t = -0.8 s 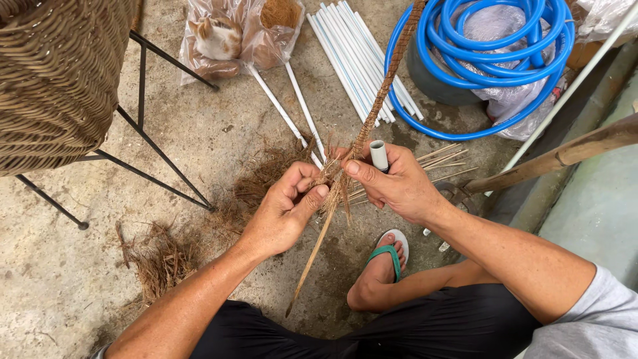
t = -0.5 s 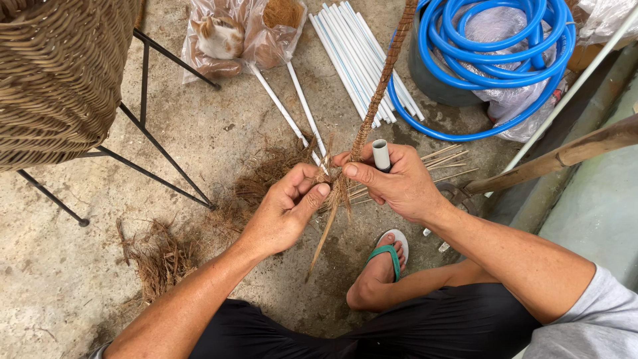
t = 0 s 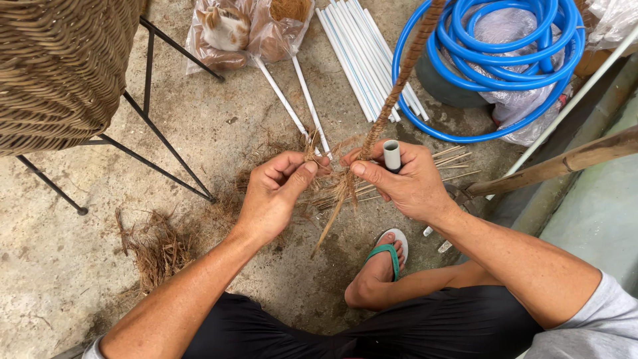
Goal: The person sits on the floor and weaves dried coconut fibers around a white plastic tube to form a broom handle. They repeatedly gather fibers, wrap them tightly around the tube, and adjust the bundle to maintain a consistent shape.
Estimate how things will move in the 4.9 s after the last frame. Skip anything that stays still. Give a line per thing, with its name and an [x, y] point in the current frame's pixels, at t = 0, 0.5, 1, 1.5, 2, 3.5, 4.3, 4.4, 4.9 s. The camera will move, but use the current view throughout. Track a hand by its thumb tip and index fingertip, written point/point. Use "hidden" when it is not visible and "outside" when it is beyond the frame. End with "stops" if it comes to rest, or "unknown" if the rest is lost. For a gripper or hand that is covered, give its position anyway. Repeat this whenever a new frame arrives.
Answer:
fiber-wrapped stick: [381, 122] [376, 121] [359, 122] [382, 120] [374, 115] [414, 65] [405, 94] stops
short grey-white plastic tube: [392, 156] [389, 157] [372, 172] [383, 162] [378, 162] [399, 129] [403, 134] [402, 135] [398, 138]
small tuft of coconut fiber: [315, 163] [315, 156] [334, 167] [322, 160] [335, 166] [308, 142] [338, 163] [337, 164] hidden
left hand: [312, 169]/[320, 169] [318, 173]/[322, 146] [330, 175]/[340, 161] [314, 164]/[323, 160] [330, 173]/[336, 172] [296, 147]/[306, 135] [331, 175]/[335, 158] [336, 176]/[338, 157] [343, 174]/[342, 158]
right hand: [358, 168]/[354, 167] [357, 169]/[359, 170] [343, 186]/[350, 188] [353, 170]/[346, 169] [352, 173]/[344, 168] [369, 134]/[367, 136] [365, 141]/[370, 144] [365, 142]/[370, 148] [363, 143]/[364, 149]

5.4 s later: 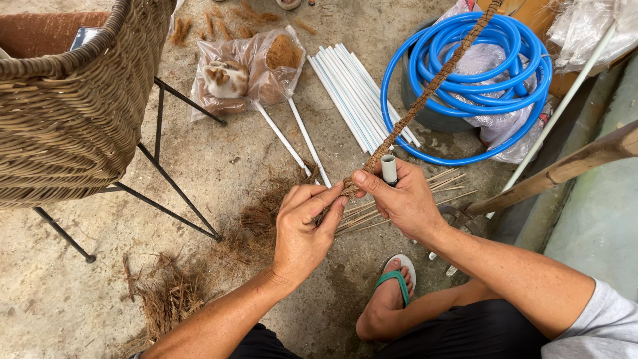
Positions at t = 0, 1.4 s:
left hand: [344, 204]/[343, 184] [347, 205]/[350, 196]

